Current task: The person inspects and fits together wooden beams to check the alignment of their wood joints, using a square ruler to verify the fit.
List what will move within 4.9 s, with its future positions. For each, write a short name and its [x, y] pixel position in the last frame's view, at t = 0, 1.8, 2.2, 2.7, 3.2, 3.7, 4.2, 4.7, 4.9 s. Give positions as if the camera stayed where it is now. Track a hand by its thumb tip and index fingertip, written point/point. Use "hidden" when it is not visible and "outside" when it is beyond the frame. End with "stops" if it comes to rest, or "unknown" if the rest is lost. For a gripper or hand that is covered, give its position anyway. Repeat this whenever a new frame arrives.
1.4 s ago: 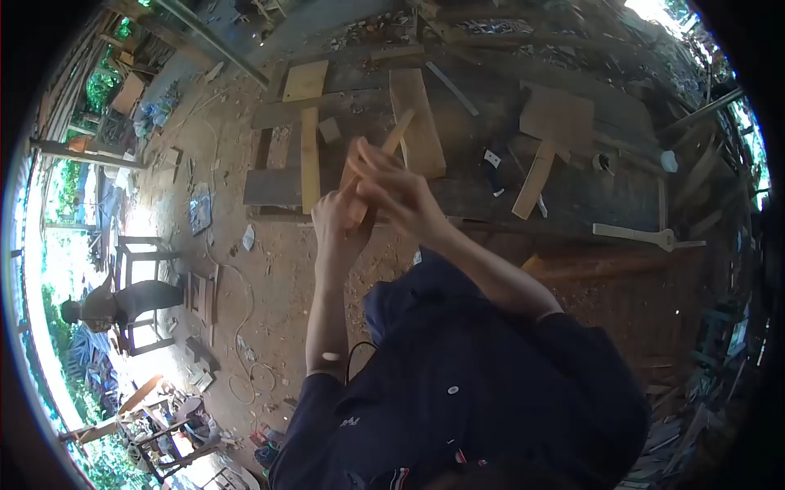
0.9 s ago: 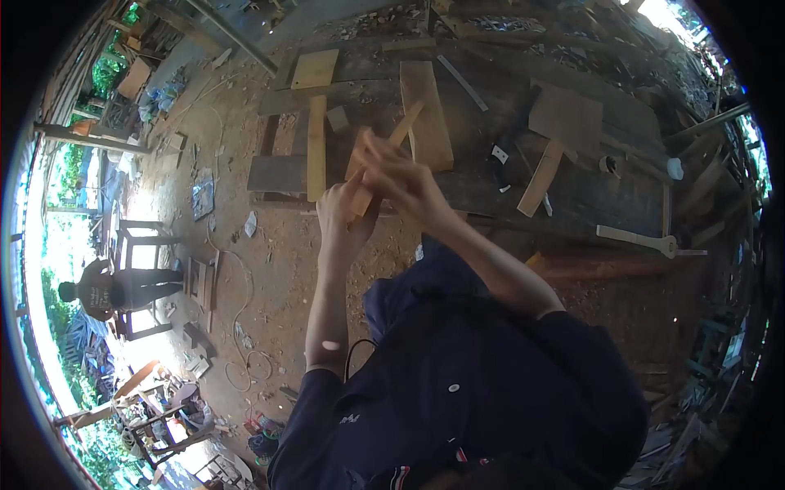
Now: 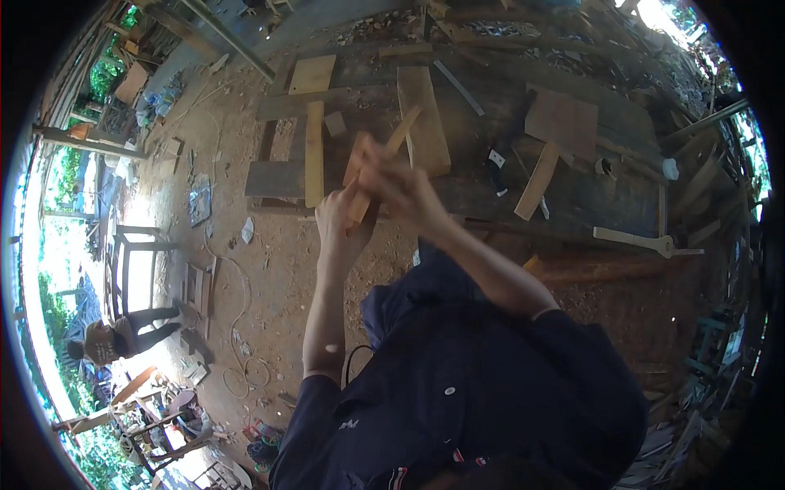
long tapered wooden beam: [375, 171] [351, 124] [353, 116] [349, 114] [341, 129] [336, 143] [335, 138] [338, 135] [342, 137]
left hand: [374, 198]/[364, 189] [333, 150]/[326, 140] [323, 142]/[316, 142] [313, 143]/[305, 141] [296, 163]/[290, 161] [291, 180]/[287, 181] [288, 173]/[286, 171] [290, 172]/[287, 170] [295, 177]/[290, 173]
right hand: [369, 179]/[355, 163] [382, 107]/[373, 104] [375, 105]/[369, 102] [384, 99]/[380, 98] [394, 101]/[390, 99] [390, 104]/[388, 104] [405, 101]/[403, 102] [390, 108]/[386, 106] [414, 98]/[414, 102]

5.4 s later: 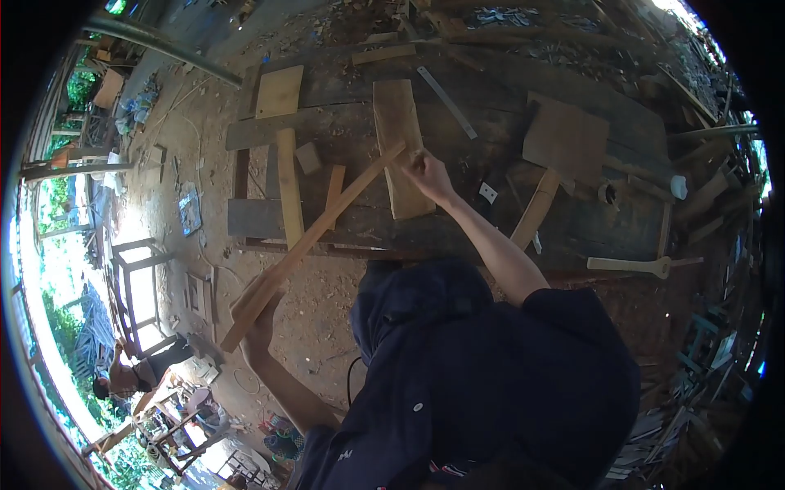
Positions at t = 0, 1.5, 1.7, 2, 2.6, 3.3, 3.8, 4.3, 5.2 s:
long tapered wooden beam: [312, 235] [347, 195] [331, 218] [324, 235] [296, 238] [309, 239] [308, 263] [319, 263] [330, 277]
small flat sanding block: [413, 160] hidden hidden hidden hidden hidden hidden [313, 337] [295, 395]
left hand: [282, 289]/[269, 269] [270, 294]/[278, 277] [261, 321]/[268, 294] [329, 367]/[275, 311] [237, 297]/[203, 274] [266, 299]/[233, 277] [292, 309]/[240, 292] [297, 328]/[241, 311] [314, 331]/[255, 299]
right hand: [406, 164]/[413, 161] [374, 159]/[370, 178] [364, 173]/[359, 192] [356, 187]/[352, 208] [374, 212]/[380, 221] [340, 218]/[330, 190] [319, 250]/[304, 214] [291, 341]/[252, 283] [306, 405]/[235, 310]

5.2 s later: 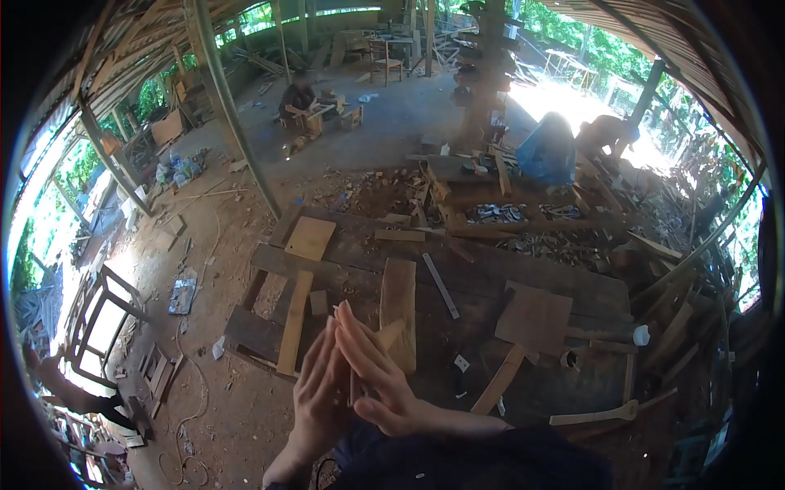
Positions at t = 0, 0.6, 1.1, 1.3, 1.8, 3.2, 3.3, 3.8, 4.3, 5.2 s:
long tapered wooden beam: [383, 339] [394, 330] [393, 331] [394, 330] [379, 330] [356, 298] [353, 295] [345, 282] [347, 264] [341, 254]
small flat sanding block: [355, 386] [357, 382] [358, 365] [359, 370] hidden hidden hidden hidden hidden hidden
left hand: [354, 377]/[341, 336] [368, 384]/[343, 338] [349, 376]/[331, 332] [341, 372]/[327, 331] [345, 360]/[321, 331] [293, 291]/[312, 271] [286, 283]/[307, 263] [278, 249]/[303, 235] [288, 229]/[313, 217] [288, 224]/[312, 213]
right hand: [356, 397]/[345, 327] [346, 409]/[338, 337] [358, 378]/[338, 323] [355, 381]/[336, 326] [347, 369]/[333, 318] [368, 323]/[375, 293] [373, 313]/[380, 294] [367, 310]/[378, 293] [368, 302]/[385, 285] [358, 299]/[375, 275]

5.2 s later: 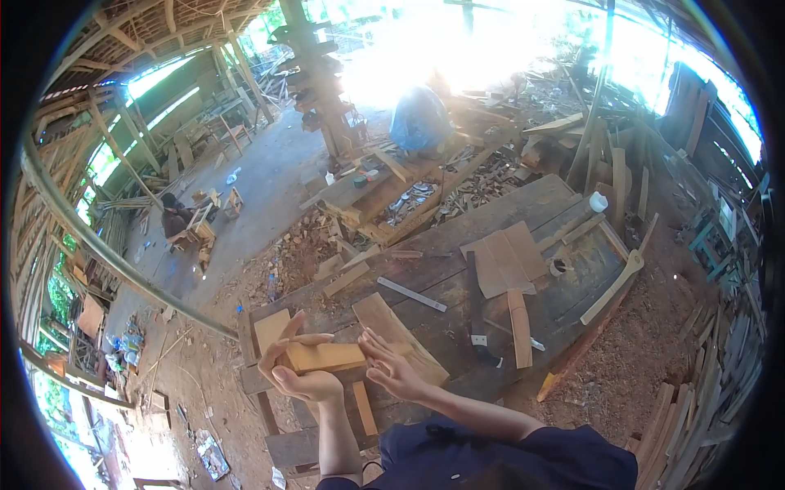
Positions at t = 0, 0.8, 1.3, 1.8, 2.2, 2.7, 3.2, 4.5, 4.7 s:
long tapered wooden beam: [334, 355] [337, 358] [345, 355] [344, 355] [337, 355] [326, 356] stops
left hand: [269, 366]/[279, 339] [260, 371]/[270, 342] [271, 369]/[279, 341] [273, 371]/[281, 342] [247, 368]/[257, 342] [230, 365]/[239, 342] [222, 369]/[232, 346] [248, 393]/[253, 348] [247, 395]/[254, 351]
right hand: [369, 370]/[364, 339] [376, 355]/[374, 340] [380, 358]/[379, 338] [390, 353]/[388, 340] [385, 352]/[386, 339] [376, 360]/[374, 342] [376, 355]/[379, 339] [378, 353]/[374, 338] [382, 352]/[381, 341]

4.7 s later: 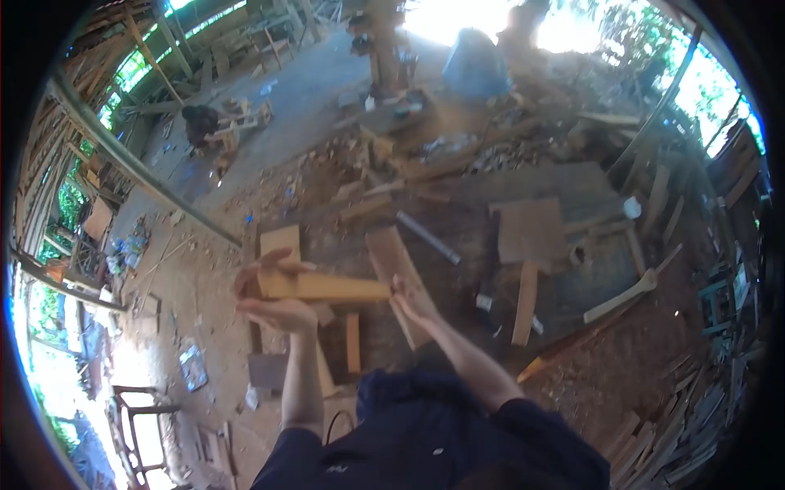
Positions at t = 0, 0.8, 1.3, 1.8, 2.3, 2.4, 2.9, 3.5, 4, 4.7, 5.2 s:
long tapered wooden beam: [329, 287] [343, 279] [313, 278] [308, 281] [309, 289] [309, 295] [335, 303] [388, 336] [377, 333] [369, 352] [376, 359]
small flat sanding block: hidden hidden [375, 292] [358, 293] [364, 292] [354, 296] [367, 314] [403, 373] [393, 334] [386, 367] [393, 385]
left hand: [235, 314]/[253, 264] [243, 297]/[269, 245] [233, 286]/[263, 245] [250, 295]/[279, 252] [254, 304]/[284, 259] [265, 313]/[294, 271] [301, 322]/[333, 270] [366, 358]/[395, 311] [363, 364]/[386, 287] [367, 379]/[374, 349] [370, 390]/[391, 348]
right hand: [389, 290]/[390, 278] [389, 295]/[388, 273] [368, 303]/[371, 268] [354, 306]/[356, 262] [361, 311]/[363, 266] [355, 318]/[355, 268] [367, 338]/[366, 268] [399, 388]/[402, 289] [392, 357]/[391, 282] [385, 399]/[376, 313] [393, 423]/[391, 309]

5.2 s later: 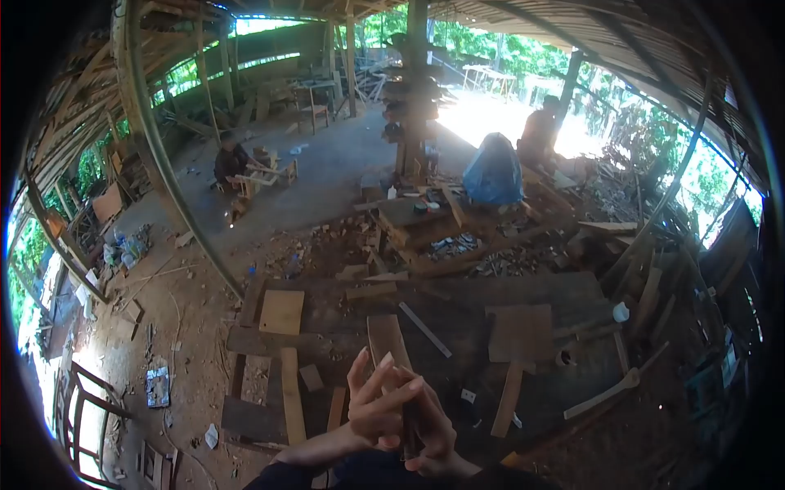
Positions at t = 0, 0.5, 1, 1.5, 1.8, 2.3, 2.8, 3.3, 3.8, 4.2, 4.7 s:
long tapered wooden beam: [392, 416] [387, 402] [385, 399] [396, 406] [396, 398] [390, 406] [362, 421] [385, 412] [401, 417] [374, 389] [374, 390]
small flat sanding block: [410, 435] [399, 406] [395, 411] [409, 425] [409, 404] [400, 409] [372, 428] [396, 427] [413, 430] [391, 391] [388, 397]
left hand: [389, 437]/[402, 411] [371, 425]/[385, 384] [367, 422]/[374, 400] [382, 420]/[395, 395] [367, 413]/[385, 395] [364, 426]/[387, 405] [336, 426]/[357, 412] [368, 414]/[384, 400] [385, 425]/[404, 400] [338, 397]/[355, 388] [342, 394]/[361, 384]
right hand: [404, 465]/[416, 377] [396, 422]/[405, 364] [385, 435]/[399, 370] [396, 451]/[415, 371] [393, 417]/[408, 368] [393, 431]/[403, 370] [368, 441]/[379, 379] [395, 441]/[401, 371] [407, 452]/[410, 376] [383, 406]/[391, 368] [377, 417]/[388, 370]

